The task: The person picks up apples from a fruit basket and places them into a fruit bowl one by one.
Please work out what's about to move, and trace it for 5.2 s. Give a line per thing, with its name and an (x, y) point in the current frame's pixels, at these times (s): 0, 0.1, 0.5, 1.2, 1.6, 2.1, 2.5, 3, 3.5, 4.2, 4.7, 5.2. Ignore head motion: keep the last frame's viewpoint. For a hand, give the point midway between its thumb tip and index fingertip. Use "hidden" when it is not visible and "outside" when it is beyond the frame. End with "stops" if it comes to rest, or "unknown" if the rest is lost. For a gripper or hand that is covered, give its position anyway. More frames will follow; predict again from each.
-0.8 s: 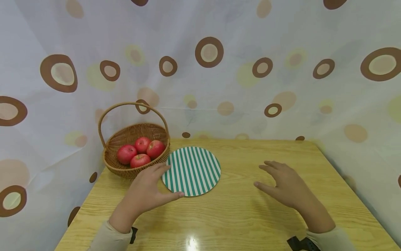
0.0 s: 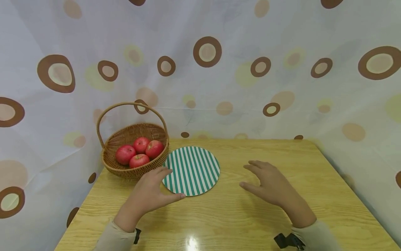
green and white striped round plate: (190, 171) (190, 171) (190, 171) (190, 171) (190, 171) (190, 171) (190, 171) (189, 171) (190, 170) (191, 171) (192, 171) (200, 174)
left hand: (184, 180) (184, 181) (187, 182) (188, 183) (188, 183) (190, 181) (192, 181) (192, 181) (192, 181) (193, 183) (194, 183) (203, 186)
right hand: (245, 173) (243, 174) (234, 178) (222, 178) (214, 179) (209, 179) (204, 178) stops

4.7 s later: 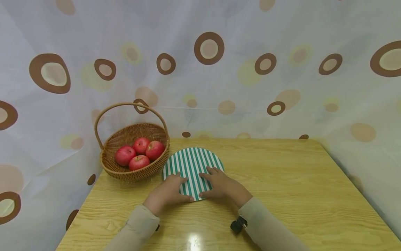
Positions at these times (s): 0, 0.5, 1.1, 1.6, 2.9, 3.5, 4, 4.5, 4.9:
green and white striped round plate: (194, 174) (202, 176) (211, 179) (221, 182) (243, 189) (253, 194) stops
left hand: (196, 186) (205, 189) (212, 191) (221, 195) (242, 205) (252, 208) stops

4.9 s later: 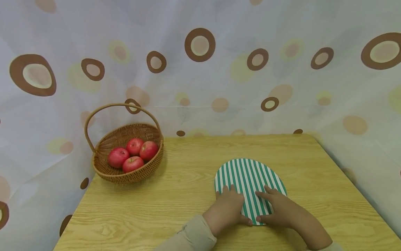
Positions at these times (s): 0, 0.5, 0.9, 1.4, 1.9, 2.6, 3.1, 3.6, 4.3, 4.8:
left hand: (249, 207) (249, 208) (250, 208) (251, 207) (251, 208) (244, 202) (229, 200) (215, 192) (192, 188) (181, 189)

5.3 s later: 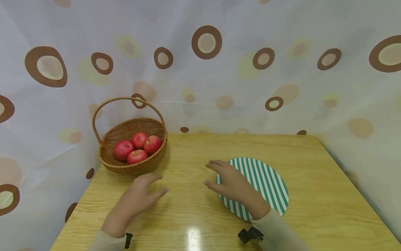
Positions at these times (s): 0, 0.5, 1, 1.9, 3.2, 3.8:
left hand: (172, 181) (164, 177) (153, 174) (139, 166) (133, 156) (134, 155)
right hand: (209, 172) (199, 169) (189, 165) (172, 160) (154, 152) (153, 152)

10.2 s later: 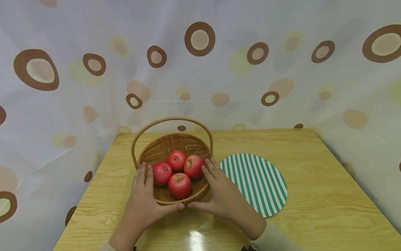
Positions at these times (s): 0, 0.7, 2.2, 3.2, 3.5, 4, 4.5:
right hand: (201, 183) (202, 185) (202, 184) (200, 172) (197, 165) (190, 164) (190, 162)

